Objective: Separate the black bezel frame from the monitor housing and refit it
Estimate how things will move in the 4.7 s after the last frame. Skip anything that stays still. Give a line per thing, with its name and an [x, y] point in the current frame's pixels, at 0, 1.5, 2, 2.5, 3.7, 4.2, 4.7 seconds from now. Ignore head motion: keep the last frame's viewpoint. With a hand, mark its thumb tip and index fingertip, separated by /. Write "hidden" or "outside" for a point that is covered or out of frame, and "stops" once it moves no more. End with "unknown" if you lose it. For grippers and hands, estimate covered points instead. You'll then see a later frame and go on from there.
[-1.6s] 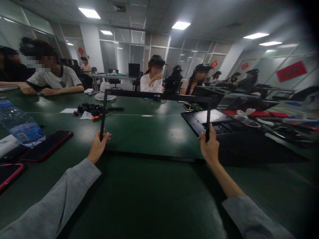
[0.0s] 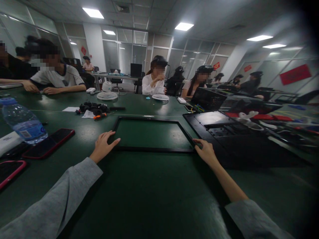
black monitor bezel frame: [152, 133] [154, 133] [161, 123] [147, 106] [156, 127] [154, 130] [153, 130]
black monitor back housing: [232, 137] hidden hidden hidden [153, 131] stops
left hand: [119, 139]/[115, 133] [124, 149]/[123, 145] [121, 141]/[119, 139] [114, 135]/[113, 134] [121, 144]/[120, 139] [121, 143]/[119, 141] [112, 136]/[110, 130]

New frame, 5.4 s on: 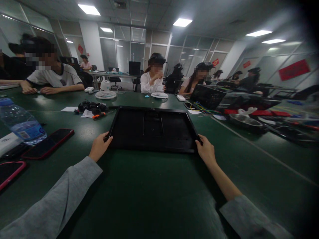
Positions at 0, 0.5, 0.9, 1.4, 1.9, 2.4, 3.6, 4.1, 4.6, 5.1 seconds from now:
left hand: [112, 136]/[110, 132] [113, 135]/[110, 133] [120, 138]/[116, 128] [125, 144]/[123, 132] [111, 134]/[112, 129] [112, 136]/[116, 131] [126, 145]/[130, 137] [126, 145]/[130, 138] stops
right hand: [196, 140]/[198, 134] [196, 138]/[199, 132] [188, 139]/[192, 131] [183, 141]/[186, 132] [213, 132]/[207, 128] [193, 136]/[193, 128] [175, 145]/[173, 138] [175, 145]/[173, 137] unknown

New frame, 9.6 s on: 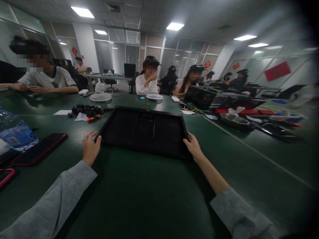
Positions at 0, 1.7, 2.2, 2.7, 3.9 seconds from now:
black monitor bezel frame: [146, 129] [210, 108] [154, 121] [145, 130] [146, 136]
black monitor back housing: [146, 131] [223, 132] stops
left hand: [100, 136]/[98, 132] [101, 136]/[102, 134] [102, 133]/[97, 129] [105, 136]/[105, 134] [106, 139]/[106, 136]
right hand: [182, 138]/[186, 132] [216, 135]/[234, 124] [203, 132]/[215, 122] [188, 139]/[189, 132] [189, 143]/[186, 136]

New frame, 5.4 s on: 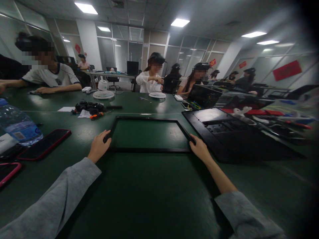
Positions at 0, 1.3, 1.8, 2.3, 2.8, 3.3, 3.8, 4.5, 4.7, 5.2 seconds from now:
black monitor bezel frame: [149, 133] [149, 129] [150, 109] [145, 102] [153, 115] [152, 120] [152, 124] stops
black monitor back housing: [230, 132] [230, 132] [204, 129] [180, 126] [151, 126] stops
left hand: [110, 137]/[111, 131] [122, 145]/[117, 143] [115, 137]/[113, 136] [113, 134]/[110, 134] [119, 139]/[115, 137] [123, 140]/[120, 135] [125, 141]/[119, 137] [125, 147]/[123, 142] [115, 134]/[110, 128] [110, 134]/[109, 130]
right hand: [191, 141]/[190, 135] [240, 145]/[281, 152] unknown

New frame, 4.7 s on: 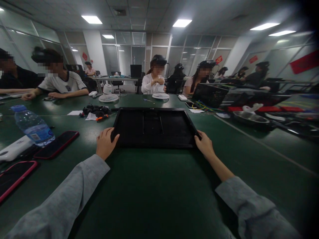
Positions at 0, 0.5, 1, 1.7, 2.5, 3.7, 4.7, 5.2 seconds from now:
left hand: [118, 135]/[114, 129] [115, 135]/[114, 131] [114, 135]/[113, 131] [116, 135]/[111, 130] [127, 142]/[128, 134] unknown
right hand: [195, 136]/[196, 130] [196, 135]/[196, 130] [196, 135]/[196, 130] [196, 133]/[198, 128] [185, 135]/[185, 128] [196, 135]/[195, 132] stops

